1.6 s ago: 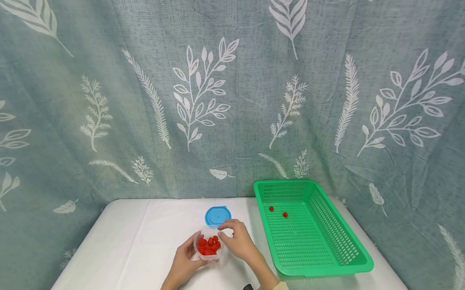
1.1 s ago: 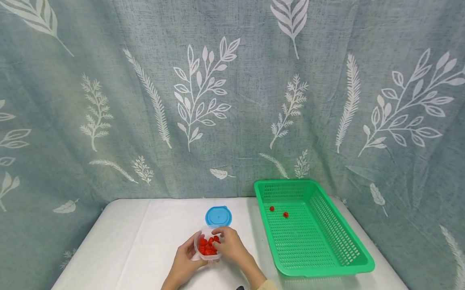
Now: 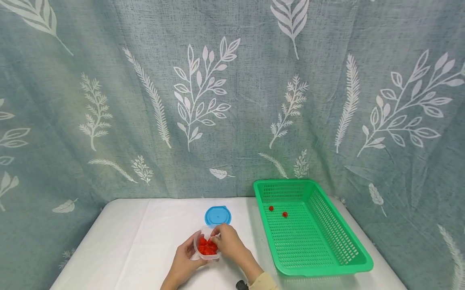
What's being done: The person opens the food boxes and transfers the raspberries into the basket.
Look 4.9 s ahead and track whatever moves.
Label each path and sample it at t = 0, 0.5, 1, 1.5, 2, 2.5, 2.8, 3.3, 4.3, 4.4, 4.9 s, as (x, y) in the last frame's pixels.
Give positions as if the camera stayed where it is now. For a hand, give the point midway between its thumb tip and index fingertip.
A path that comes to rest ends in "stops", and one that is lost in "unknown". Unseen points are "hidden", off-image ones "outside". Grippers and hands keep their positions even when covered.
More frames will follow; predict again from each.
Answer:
red raspberry: hidden hidden hidden hidden hidden hidden (210, 239) (211, 237) (213, 229) (215, 228) (240, 220)
right hand: (217, 235) (216, 240) (214, 242) (214, 241) (214, 240) (215, 241) (215, 238) (216, 235) (218, 225) (220, 226) (244, 219)

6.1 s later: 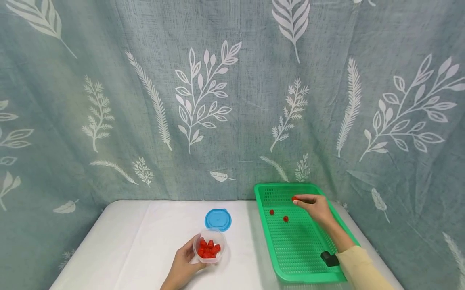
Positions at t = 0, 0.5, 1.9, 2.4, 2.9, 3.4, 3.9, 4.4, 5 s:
red raspberry: (295, 199) (294, 201) (304, 210) stops
right hand: (297, 197) (295, 200) (241, 228) (222, 240) (213, 239) (211, 243) stops

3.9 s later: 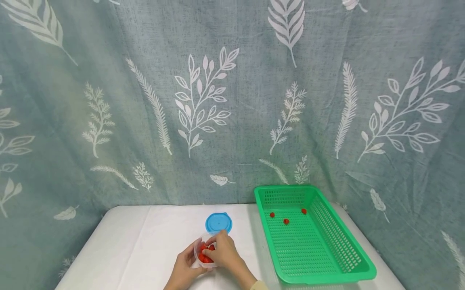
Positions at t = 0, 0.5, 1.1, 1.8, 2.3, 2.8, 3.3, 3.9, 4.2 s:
red raspberry: hidden hidden hidden (206, 241) (209, 237) (221, 236) (254, 211) (287, 197) (291, 199)
right hand: (211, 246) (210, 243) (212, 247) (211, 239) (214, 234) (224, 233) (257, 210) (290, 196) (294, 197)

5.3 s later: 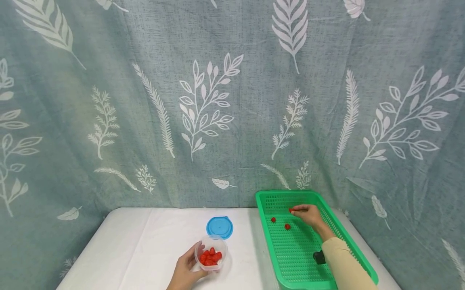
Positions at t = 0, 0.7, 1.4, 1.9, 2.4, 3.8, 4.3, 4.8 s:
red raspberry: (291, 210) (291, 224) stops
right hand: (295, 208) (272, 190) (226, 235) (224, 243) (215, 246) (216, 247) (219, 253) (219, 254)

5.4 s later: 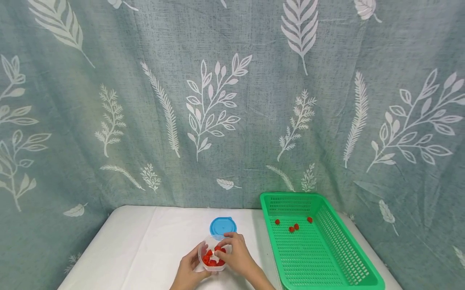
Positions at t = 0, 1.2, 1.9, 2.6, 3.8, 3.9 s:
red raspberry: (222, 251) (248, 243) (283, 209) (290, 194) (288, 210) (287, 213)
right hand: (222, 248) (253, 240) (287, 209) (293, 193) (292, 208) (292, 211)

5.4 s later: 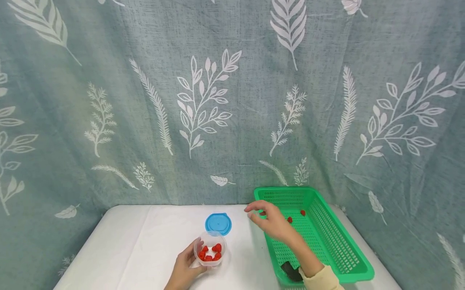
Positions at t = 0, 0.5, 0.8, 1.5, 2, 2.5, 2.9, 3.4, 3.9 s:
right hand: (252, 211) (225, 241) (221, 243) (211, 243) (212, 246) stops

